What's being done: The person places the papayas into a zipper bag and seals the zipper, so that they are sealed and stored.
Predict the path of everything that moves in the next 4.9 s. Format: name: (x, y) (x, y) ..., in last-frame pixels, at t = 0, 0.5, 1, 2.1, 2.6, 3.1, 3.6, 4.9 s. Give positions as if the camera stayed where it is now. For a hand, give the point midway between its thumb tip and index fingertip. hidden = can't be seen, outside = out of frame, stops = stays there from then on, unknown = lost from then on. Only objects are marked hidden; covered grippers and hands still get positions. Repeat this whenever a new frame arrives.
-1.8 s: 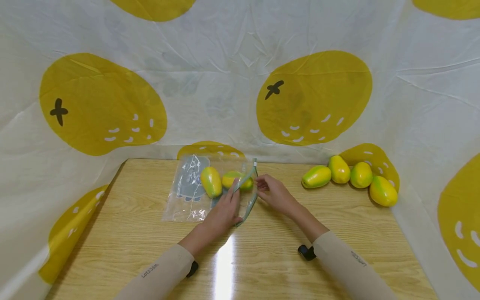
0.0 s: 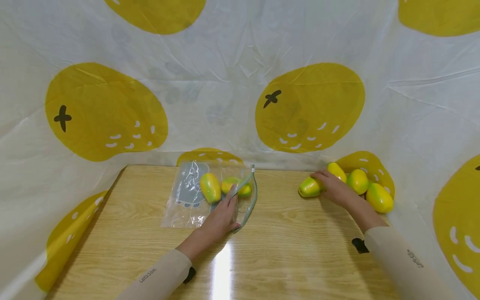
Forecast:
yellow-green papaya: (210, 188) (210, 188) (210, 188) (210, 188) (208, 188) (203, 188) (199, 187) (195, 188)
yellow-green papaya: (236, 187) (236, 187) (236, 187) (236, 187) (232, 186) (224, 183) (220, 181) (211, 176)
yellow-green papaya: (311, 187) (306, 190) (305, 193) (272, 191) (261, 193) (255, 192) (249, 194) (238, 187)
right hand: (322, 185) (315, 190) (316, 193) (282, 191) (272, 193) (263, 194) (260, 195) (258, 194)

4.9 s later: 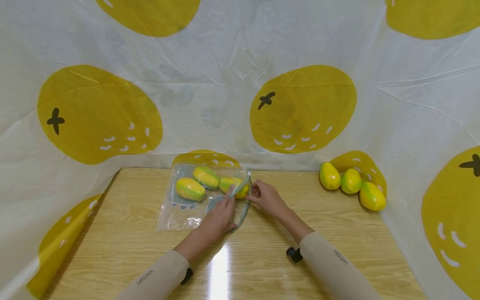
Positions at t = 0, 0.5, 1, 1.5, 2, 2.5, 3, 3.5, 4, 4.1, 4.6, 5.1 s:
yellow-green papaya: (329, 176) (329, 176) (329, 176) (328, 175) (328, 174) (323, 175) (319, 180) (316, 184) (298, 186) (294, 187) (271, 189) (264, 191)
right hand: (253, 194) (285, 190) (329, 169) (335, 167) (333, 171) (329, 175) (325, 180) (322, 185) (307, 188) (302, 189) (280, 192) (272, 192)

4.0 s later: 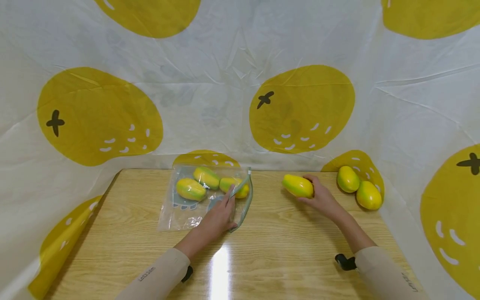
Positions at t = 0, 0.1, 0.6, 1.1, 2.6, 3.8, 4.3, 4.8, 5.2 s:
yellow-green papaya: (206, 178) (206, 178) (206, 178) (206, 177) (187, 173) (182, 179) stops
yellow-green papaya: (234, 187) (234, 187) (234, 187) (233, 186) (214, 182) stops
yellow-green papaya: (298, 186) (294, 187) (271, 189) (264, 191) (243, 186) (239, 184) stops
right hand: (307, 188) (302, 189) (280, 191) (272, 192) (258, 191) (257, 193) (274, 192) (311, 181) (344, 168)

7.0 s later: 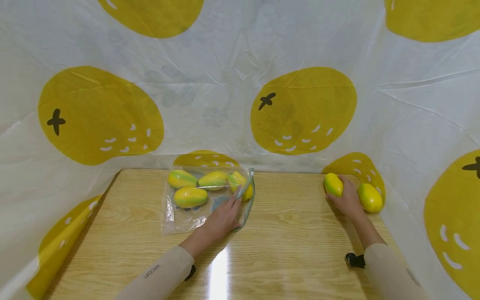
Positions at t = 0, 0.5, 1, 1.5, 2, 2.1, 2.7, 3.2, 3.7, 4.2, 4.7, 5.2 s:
yellow-green papaya: (240, 185) (240, 185) (240, 185) (240, 185) (236, 185) (235, 185) (230, 187) (229, 188) (224, 189) stops
yellow-green papaya: (334, 185) (321, 189) (295, 193) (274, 194) (263, 197) (261, 198) (255, 202) (251, 203) (248, 203) stops
right hand: (339, 186) (327, 190) (302, 195) (282, 196) (270, 198) (269, 200) (260, 203) (257, 204) (256, 204) (253, 205) (254, 203) (276, 200)

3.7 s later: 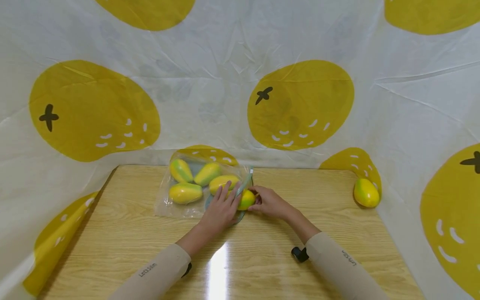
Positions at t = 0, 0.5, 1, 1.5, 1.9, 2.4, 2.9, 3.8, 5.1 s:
yellow-green papaya: (366, 193) (366, 193) (366, 193) (366, 193) (366, 193) (366, 193) (363, 190) (358, 193) (286, 192)
right hand: (253, 200) (250, 201) (251, 199) (273, 196) (308, 190) (356, 178) (372, 184) (365, 194) (293, 193)

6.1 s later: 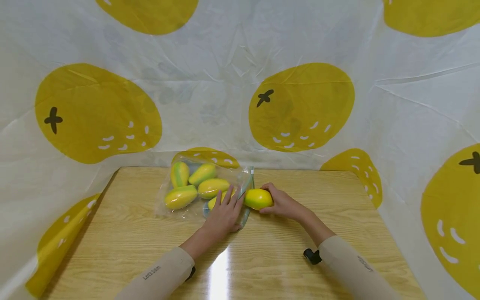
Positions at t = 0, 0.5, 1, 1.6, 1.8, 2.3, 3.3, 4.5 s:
yellow-green papaya: (258, 199) (255, 194) (243, 188) (235, 180) stops
right hand: (265, 201) (260, 194) (258, 191) (257, 189) (257, 188) (261, 181) (257, 173) (257, 166)

